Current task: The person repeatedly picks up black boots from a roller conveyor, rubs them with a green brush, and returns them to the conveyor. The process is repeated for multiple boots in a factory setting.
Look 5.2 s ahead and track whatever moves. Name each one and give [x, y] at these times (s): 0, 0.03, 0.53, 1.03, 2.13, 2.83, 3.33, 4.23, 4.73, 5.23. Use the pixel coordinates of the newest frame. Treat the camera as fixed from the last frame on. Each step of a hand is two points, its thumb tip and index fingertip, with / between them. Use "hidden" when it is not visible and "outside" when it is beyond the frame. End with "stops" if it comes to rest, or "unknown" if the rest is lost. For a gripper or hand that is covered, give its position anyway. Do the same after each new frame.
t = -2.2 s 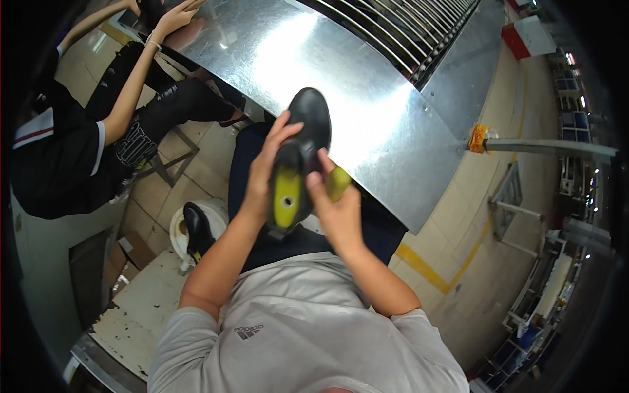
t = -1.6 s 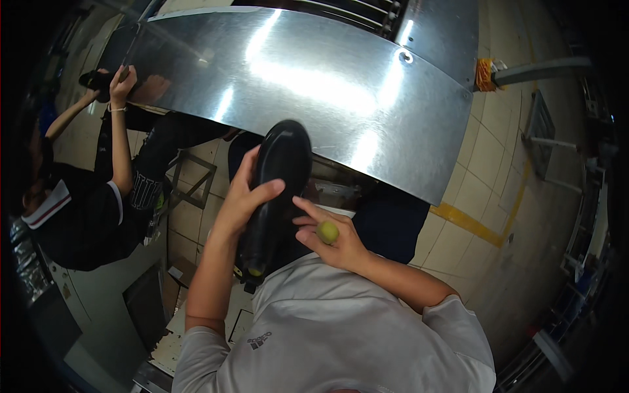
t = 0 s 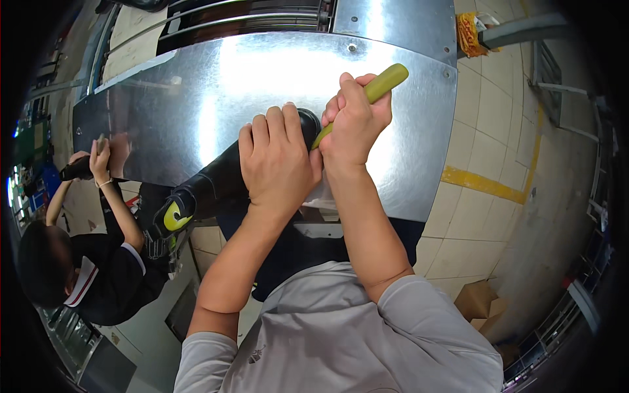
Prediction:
black ankle boot on a green last: [236, 175] [237, 173] [225, 166] [223, 167] [222, 160] [219, 159] [225, 158] [225, 156] [226, 154] [223, 159]
green stick-shaped brush tool: [360, 104] [360, 103] [363, 108] [354, 142] [365, 130] [359, 126] [353, 116] [289, 77] [330, 96] [297, 78]
left hand: [309, 149]/[290, 106] [309, 148]/[291, 106] [313, 154]/[291, 110] [316, 168]/[292, 122] [317, 152]/[294, 123] [311, 158]/[289, 119] [311, 155]/[293, 123] [311, 165]/[282, 144] [303, 163]/[276, 145] [314, 171]/[284, 151]
right hand: [348, 77]/[360, 83] [347, 77]/[360, 83] [370, 73]/[359, 72] [360, 116]/[343, 123] [382, 97]/[359, 112] [350, 102]/[363, 93] [341, 89]/[357, 89] [260, 81]/[268, 69] [302, 87]/[306, 81] [267, 81]/[269, 74]

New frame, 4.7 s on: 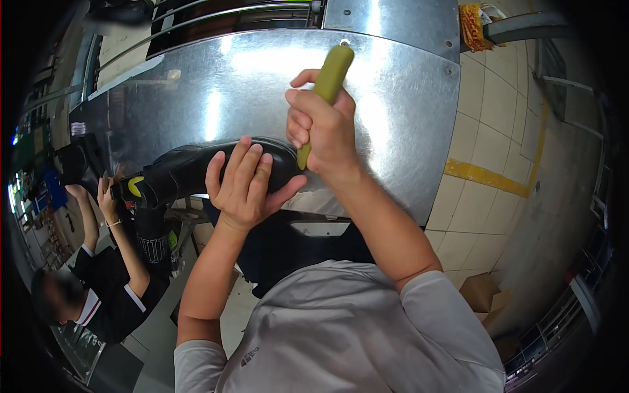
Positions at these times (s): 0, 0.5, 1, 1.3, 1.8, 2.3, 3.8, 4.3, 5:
black ankle boot on a green last: [216, 171] [215, 174] [206, 174] [221, 160] [204, 330] outside hidden hidden hidden
green stick-shaped brush tool: [322, 104] [285, 86] [251, 74] [342, 53] [346, 33] [338, 44] [301, 115] [313, 75] [262, 46]
black ankle boot on a green last: [122, 11] [122, 11] [122, 11] [122, 11] [122, 11] [122, 11] [118, 26] [121, 184] [252, 155]
left hand: [297, 174]/[267, 159] [309, 182]/[276, 164] [293, 184]/[269, 169] [183, 179]/[149, 154] [205, 339]/[185, 329] outside [138, 17]/[135, 29] [135, 163]/[165, 119] [250, 168]/[254, 159]
right hand: [291, 96]/[295, 88] [253, 91]/[255, 83] [235, 76]/[238, 69] [319, 43]/[324, 32] [325, 23]/[321, 12] [318, 30]/[313, 21] [279, 106]/[285, 84] [305, 72]/[300, 52] outside/[235, 37]

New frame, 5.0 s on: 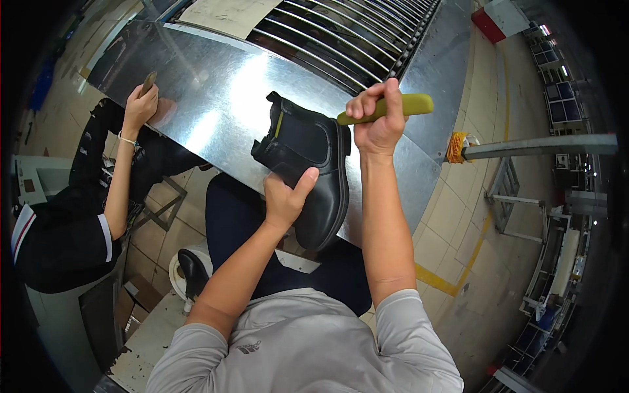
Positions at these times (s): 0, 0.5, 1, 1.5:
green stick-shaped brush tool: [385, 109] [382, 132] [387, 151] [381, 161]
right hand: [399, 85]/[374, 94] [388, 114]/[364, 123] [385, 136]/[369, 151] [360, 150]/[355, 163]

